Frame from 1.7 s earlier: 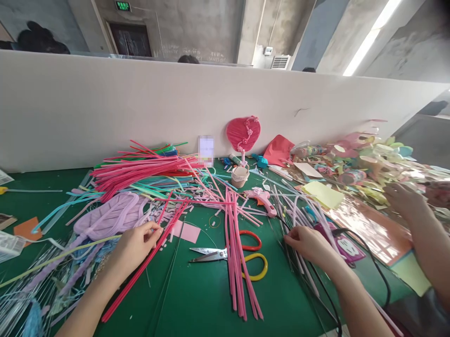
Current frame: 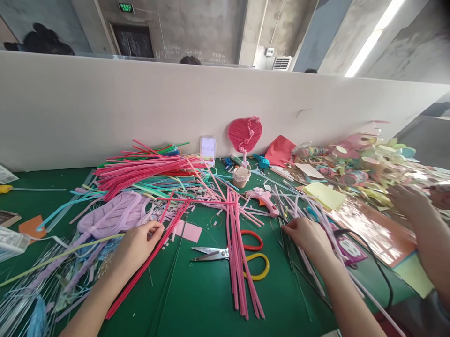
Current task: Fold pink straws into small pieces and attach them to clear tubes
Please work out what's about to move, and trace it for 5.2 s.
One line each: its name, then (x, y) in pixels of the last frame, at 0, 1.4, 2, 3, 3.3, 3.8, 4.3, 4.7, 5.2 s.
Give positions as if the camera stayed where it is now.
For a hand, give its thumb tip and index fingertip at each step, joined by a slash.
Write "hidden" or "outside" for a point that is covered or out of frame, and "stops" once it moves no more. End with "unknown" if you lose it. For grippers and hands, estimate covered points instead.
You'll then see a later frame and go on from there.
thin clear plastic tube: hidden hidden (243, 285) (211, 226) (180, 216) (178, 221) (188, 219) (179, 215) (185, 216)
thin clear plastic tube: hidden hidden (287, 234) (226, 246) (193, 218) (198, 217) (196, 219) (183, 215) (184, 214)
left hand: (163, 228)/(163, 232) (207, 264)/(219, 261) (208, 260)/(221, 255) (185, 247)/(198, 231) (179, 242)/(196, 229) (178, 230)/(192, 227) (197, 236)/(211, 235) (192, 194)/(209, 204) (193, 198)/(210, 208)
right hand: (285, 226)/(288, 231) (260, 261)/(250, 251) (298, 238)/(297, 244) (213, 212)/(210, 216) (174, 180)/(176, 183) (174, 177)/(178, 181) (178, 178)/(179, 178) (177, 172)/(179, 173) (175, 177)/(177, 177)

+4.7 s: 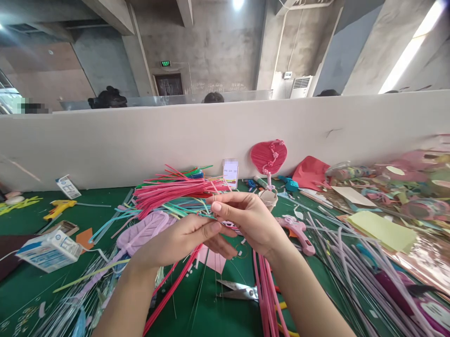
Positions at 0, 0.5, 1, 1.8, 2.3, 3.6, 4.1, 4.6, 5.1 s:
thin clear plastic tube: (210, 243) (215, 245) (213, 241) (223, 212) (223, 211) (219, 205) (225, 210) (225, 210) (219, 214)
thin clear plastic tube: (216, 245) (217, 244) (215, 240) (225, 212) (224, 211) (219, 206) (224, 210) (224, 210) (218, 215)
left hand: (223, 224)/(239, 235) (225, 228)/(240, 238) (227, 227)/(242, 237) (227, 212)/(223, 217) (223, 212)/(224, 213) (214, 201)/(213, 218) (220, 201)/(223, 210) (218, 200)/(219, 210) (214, 199)/(218, 207)
right hand: (212, 204)/(212, 203) (209, 208)/(210, 207) (212, 206)/(214, 205) (225, 197)/(225, 195) (222, 196)/(220, 195) (220, 200)/(212, 201) (226, 200)/(222, 204) (225, 197)/(213, 193) (218, 202)/(206, 194)

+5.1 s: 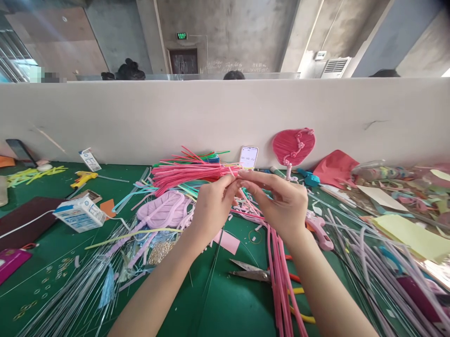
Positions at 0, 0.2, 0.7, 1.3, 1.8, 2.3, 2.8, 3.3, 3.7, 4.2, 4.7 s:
thin clear plastic tube: (246, 197) (257, 196) (256, 195) (248, 197) (267, 187) (271, 183) (266, 197) (264, 192) (261, 188) (260, 194) (257, 195)
thin clear plastic tube: (247, 197) (258, 196) (257, 195) (249, 197) (270, 188) (276, 185) (268, 199) (266, 194) (266, 190) (263, 199) (264, 199)
right hand: (249, 184)/(240, 174) (262, 180)/(247, 176) (256, 181)/(246, 176) (252, 184)/(241, 178) (263, 178)/(246, 176) (248, 179)/(243, 174) (255, 180)/(243, 175) (246, 181)/(239, 174) (243, 182)/(239, 166) (249, 181)/(238, 179) (238, 183)/(236, 168)

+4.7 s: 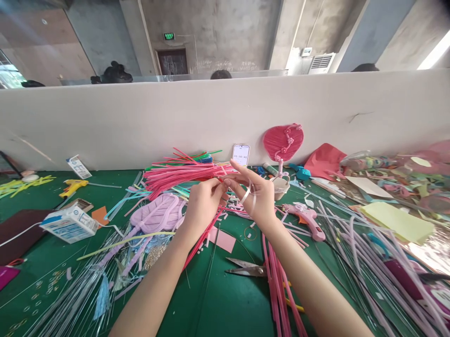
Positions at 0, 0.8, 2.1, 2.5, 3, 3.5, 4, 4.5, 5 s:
thin clear plastic tube: (247, 193) (236, 191) (245, 197) (241, 197) (242, 198) (253, 202) (261, 204) (265, 204) (243, 234)
thin clear plastic tube: (254, 197) (238, 193) (248, 200) (243, 200) (244, 201) (255, 205) (262, 208) (266, 208) (245, 236)
left hand: (227, 182)/(229, 192) (228, 179)/(225, 191) (231, 184)/(228, 198) (229, 181)/(225, 197) (228, 182)/(227, 196) (227, 183)/(227, 194) (226, 182)/(228, 190) (224, 185)/(227, 183) (216, 244)/(205, 247)
right hand: (228, 182)/(224, 167) (230, 181)/(221, 168) (237, 180)/(226, 170) (230, 183)/(224, 178) (234, 182)/(227, 166) (240, 178)/(230, 168) (241, 175)/(235, 166) (244, 174)/(239, 164) (242, 211)/(241, 207)

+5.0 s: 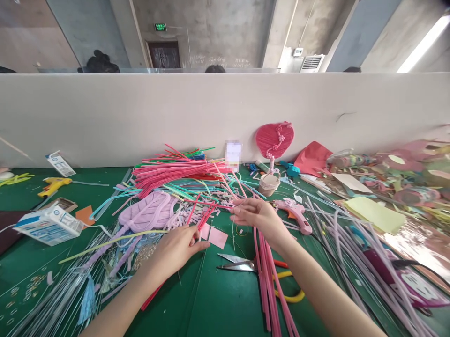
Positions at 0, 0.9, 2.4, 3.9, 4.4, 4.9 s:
thin clear plastic tube: (234, 230) (239, 244) (182, 282) (180, 262) (180, 262) (180, 275)
thin clear plastic tube: (236, 232) (244, 246) (256, 276) (254, 263) stops
small bunch of red fuzzy straws: (179, 248) (172, 248) (173, 251) (172, 241) (172, 234) (181, 249)
bunch of pink fuzzy straws: (266, 261) (274, 247) stops
scissors with red and yellow handles: (259, 267) (270, 235) stops
left hand: (208, 241)/(197, 245) (179, 215)/(176, 214) (183, 242)/(173, 254) (174, 246)/(187, 228) (166, 249)/(176, 249) (164, 260)/(176, 255)
right hand: (233, 207)/(233, 204) (234, 228)/(230, 226) (253, 255)/(252, 248) (217, 304)/(217, 252) (239, 246)/(236, 233) (237, 265)/(234, 244)

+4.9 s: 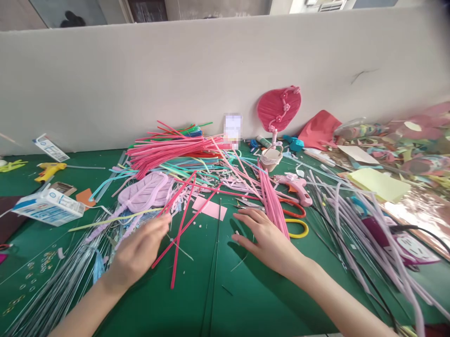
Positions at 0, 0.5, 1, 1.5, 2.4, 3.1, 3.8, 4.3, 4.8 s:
thin clear plastic tube: (179, 248) (193, 259) (210, 242) stops
small bunch of red fuzzy straws: (179, 225) (165, 213) (165, 211) (159, 203) (172, 188) (169, 194) (176, 160) (183, 151) (182, 152)
left hand: (162, 235)/(174, 230) (186, 251)/(198, 250) (200, 229)/(203, 207) (179, 200)/(170, 185) unknown
right hand: (236, 236)/(233, 218) (203, 197)/(192, 194) (232, 186)/(233, 183) (216, 150)/(217, 153) (210, 174)/(207, 174) (197, 182)/(196, 184) (202, 153)/(200, 139) (214, 152)/(211, 152) (219, 171)/(219, 161)

